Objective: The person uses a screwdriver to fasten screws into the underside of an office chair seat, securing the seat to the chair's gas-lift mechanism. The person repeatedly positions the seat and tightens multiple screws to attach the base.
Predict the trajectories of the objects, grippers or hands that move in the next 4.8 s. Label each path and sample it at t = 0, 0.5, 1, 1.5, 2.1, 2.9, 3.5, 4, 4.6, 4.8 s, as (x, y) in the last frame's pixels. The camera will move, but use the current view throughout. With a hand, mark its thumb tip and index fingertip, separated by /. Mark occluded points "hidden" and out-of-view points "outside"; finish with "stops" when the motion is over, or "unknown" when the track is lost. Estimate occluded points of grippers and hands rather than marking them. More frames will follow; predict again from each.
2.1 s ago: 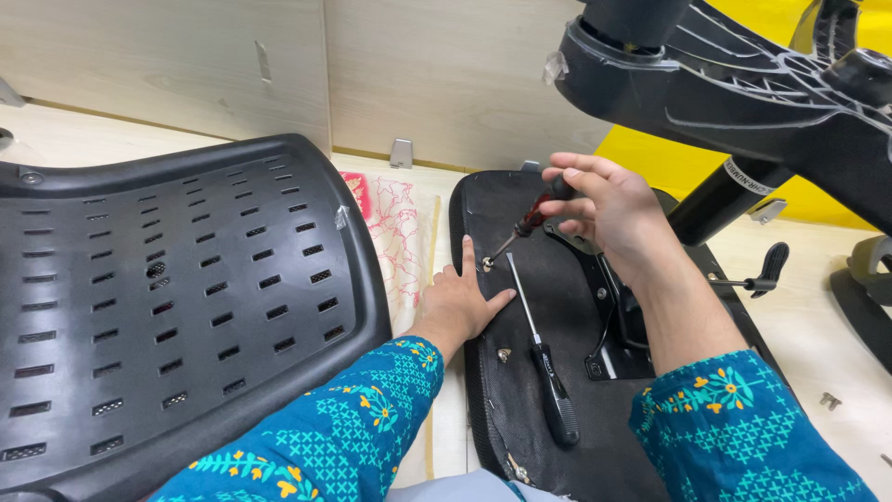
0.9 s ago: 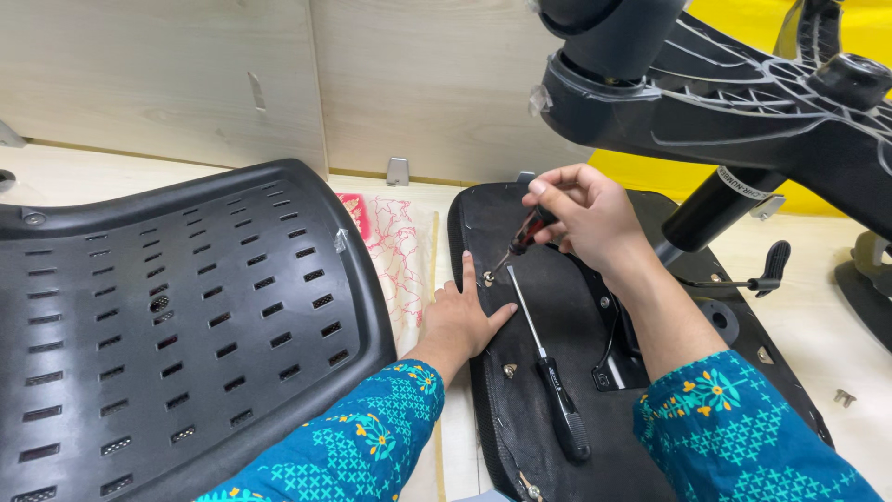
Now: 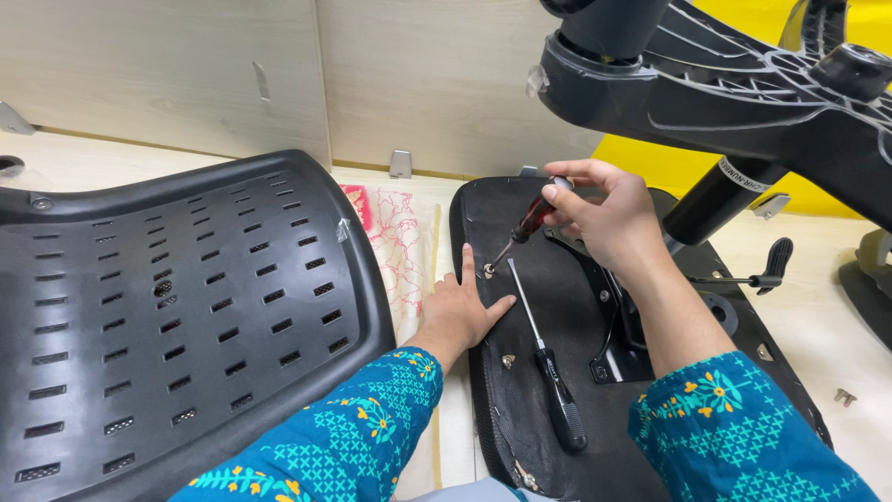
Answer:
right hand: (549, 192)/(547, 176) (545, 184)/(528, 172) (550, 174)/(536, 176) (551, 183)/(558, 178) (543, 185)/(555, 179) (537, 187)/(549, 187) (556, 179)/(534, 163) (540, 185)/(551, 172) (541, 183)/(528, 174) (528, 181)/(530, 174)

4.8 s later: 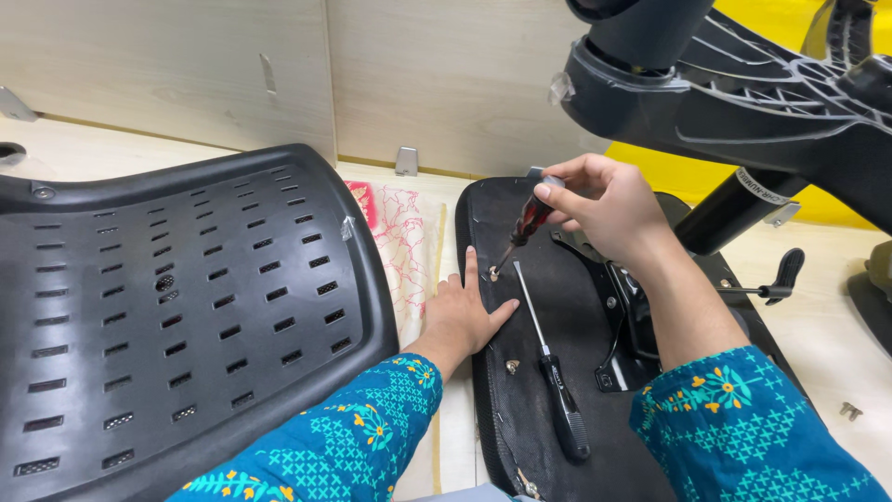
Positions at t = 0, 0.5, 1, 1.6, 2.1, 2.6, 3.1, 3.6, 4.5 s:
red and black handled screwdriver: (528, 224) (524, 224) (531, 222) (554, 268) (584, 359) (586, 384) (598, 397) (762, 435) (846, 392)
black office chair seat with gas lift and base: (613, 335) (613, 335) (613, 335) (613, 335) (613, 335) (613, 335) (613, 335) (623, 346) (619, 355)
left hand: (517, 304)/(464, 245) (516, 305)/(463, 247) (515, 303)/(464, 243) (501, 288)/(463, 240) (473, 325)/(456, 301) (481, 312)/(449, 295) (573, 348)/(578, 315) (698, 357)/(661, 297) (691, 337)/(641, 304)
right hand: (539, 187)/(541, 179) (544, 176)/(536, 173) (542, 175)/(566, 178) (567, 258)/(587, 257) (610, 389)/(605, 363) (580, 408)/(600, 384) (595, 418)/(609, 398) (756, 446)/(775, 446) (814, 394)/(821, 400)

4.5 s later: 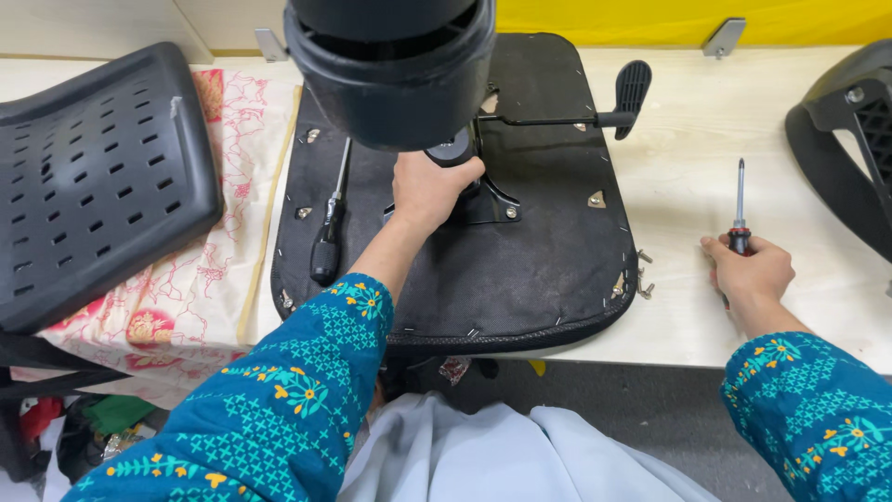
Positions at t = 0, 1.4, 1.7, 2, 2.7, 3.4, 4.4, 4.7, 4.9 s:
red and black handled screwdriver: (740, 237) (712, 240) (708, 221) (661, 189) (472, 223) (457, 203) (451, 201) stops
black office chair seat with gas lift and base: (453, 202) (450, 206) (452, 204) (463, 201) (492, 201) stops
small silver screw: hidden hidden hidden hidden (424, 207) (441, 219) hidden hidden hidden
left hand: (477, 164)/(444, 141) (482, 169)/(449, 157) (482, 174)/(439, 136) (479, 183)/(441, 130) (417, 203)/(427, 182) (434, 208)/(437, 201) (443, 215)/(438, 210) (443, 218)/(443, 202) (447, 208)/(448, 210)
right hand: (705, 242)/(716, 249) (695, 257)/(706, 251) (686, 222)/(683, 233) (626, 195)/(633, 189) (439, 224)/(451, 219) (430, 214)/(446, 208) (427, 221)/(444, 217) (431, 223)/(447, 219) (427, 217)/(446, 211)

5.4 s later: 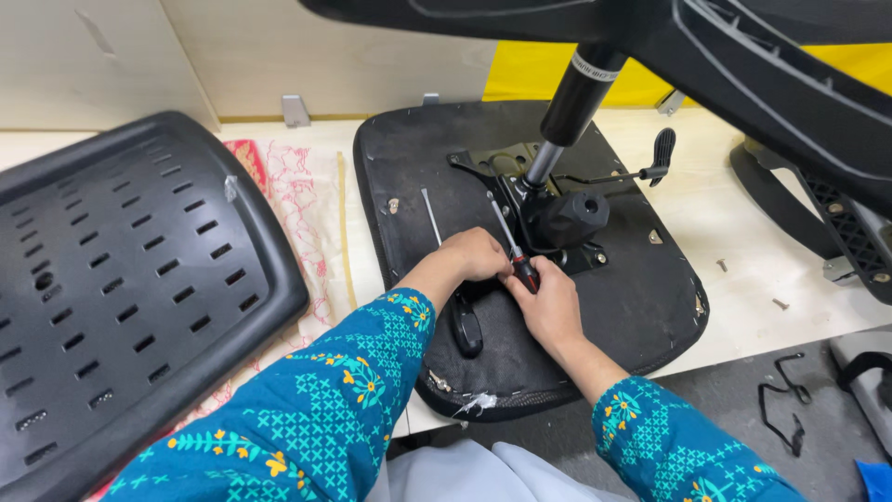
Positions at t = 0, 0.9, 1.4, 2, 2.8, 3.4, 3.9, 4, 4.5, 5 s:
red and black handled screwdriver: (520, 264) (526, 262) (528, 259) (575, 257) (559, 266) (557, 257) (548, 251) (548, 254) (542, 236) (542, 219)
small silver screw: hidden hidden (507, 271) (513, 289) (526, 281) (516, 277) (517, 274) (516, 274) (515, 280) (510, 273)
left hand: (506, 273)/(502, 271) (508, 272)/(497, 270) (511, 268)/(501, 267) (517, 292)/(506, 283) (522, 288)/(510, 279) (521, 287)/(509, 278) (523, 289)/(510, 276) (523, 291)/(509, 277) (517, 296)/(526, 283) (517, 293)/(505, 280)
right hand: (503, 275)/(525, 273) (505, 282)/(523, 274) (525, 285)/(515, 266) (593, 264)/(618, 237) (572, 252)/(590, 243) (563, 238)/(580, 233) (550, 228)/(577, 208) (569, 226)/(576, 207) (547, 193)/(539, 203) (563, 191)/(558, 177)

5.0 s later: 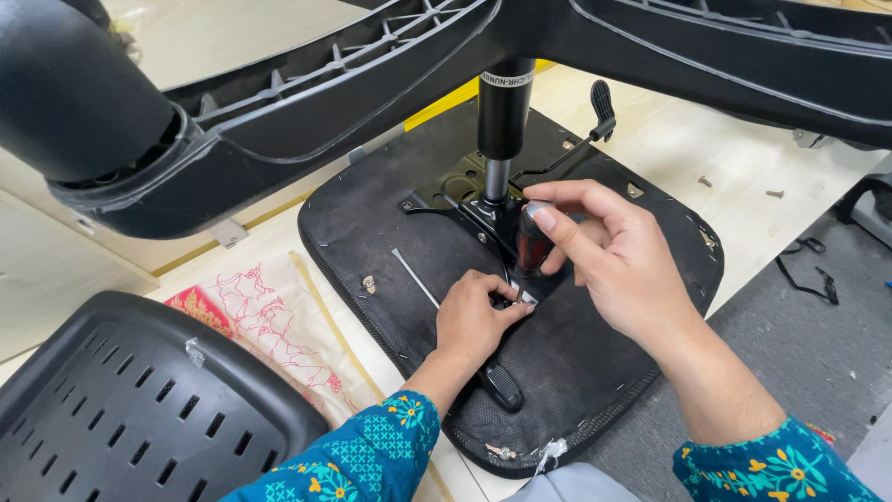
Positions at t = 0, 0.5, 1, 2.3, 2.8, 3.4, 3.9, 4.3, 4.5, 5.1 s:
red and black handled screwdriver: (531, 248) (551, 260) (557, 263) (541, 263) (542, 252) (546, 256) (545, 265) (528, 267) (543, 273) (538, 259)
left hand: (531, 310)/(513, 301) (530, 312)/(525, 297) (529, 311)/(535, 301) (512, 306)/(530, 293) (522, 306)/(516, 283) (521, 307)/(520, 282) (527, 312)/(532, 294) (512, 306)/(534, 289) (523, 309)/(538, 285) (518, 307)/(529, 287)
right hand: (540, 215)/(528, 199) (538, 216)/(540, 212) (582, 217)/(562, 207) (534, 233)/(562, 218) (559, 220)/(536, 199) (568, 215)/(547, 201) (537, 232)/(556, 222) (530, 248)/(540, 229) (549, 234)/(569, 234) (540, 241)/(565, 222)

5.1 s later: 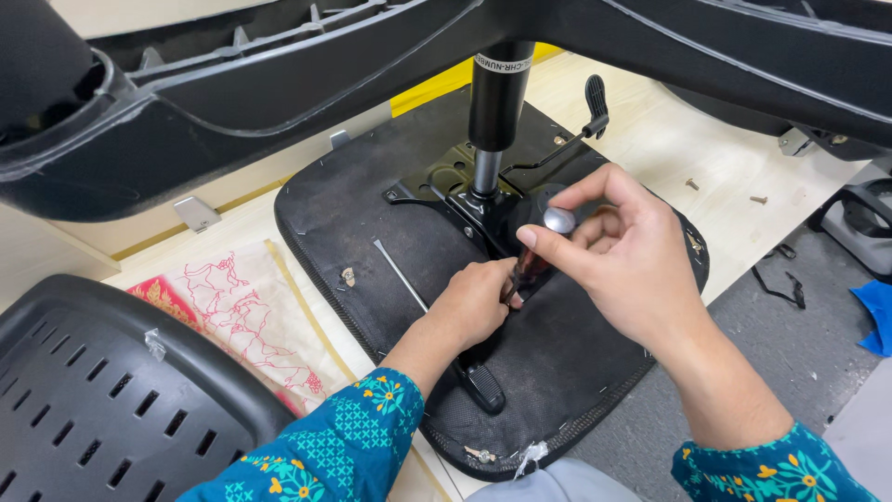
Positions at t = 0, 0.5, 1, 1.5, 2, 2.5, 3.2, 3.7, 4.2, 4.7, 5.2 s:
red and black handled screwdriver: (531, 257) (536, 248) (550, 258) (549, 253) (566, 259) (553, 263) (558, 256) (571, 265) (557, 265) (534, 262) (556, 260)
left hand: (507, 304)/(518, 283) (519, 306)/(512, 289) (516, 299)/(516, 285) (519, 300)/(504, 292) (518, 295)/(516, 289) (512, 305)/(523, 299) (503, 297)/(528, 290) (511, 304)/(519, 285) (512, 305)/(522, 283) (507, 300)/(525, 283) (536, 304)/(520, 291)
right hand: (534, 237)/(560, 218) (540, 218)/(534, 197) (548, 216)/(585, 222) (578, 228)/(549, 197) (576, 231)/(583, 193) (559, 251)/(578, 228) (577, 232)/(566, 208) (587, 226)/(579, 230) (568, 231)/(572, 228) (558, 231)/(540, 213) (564, 200)/(608, 222)

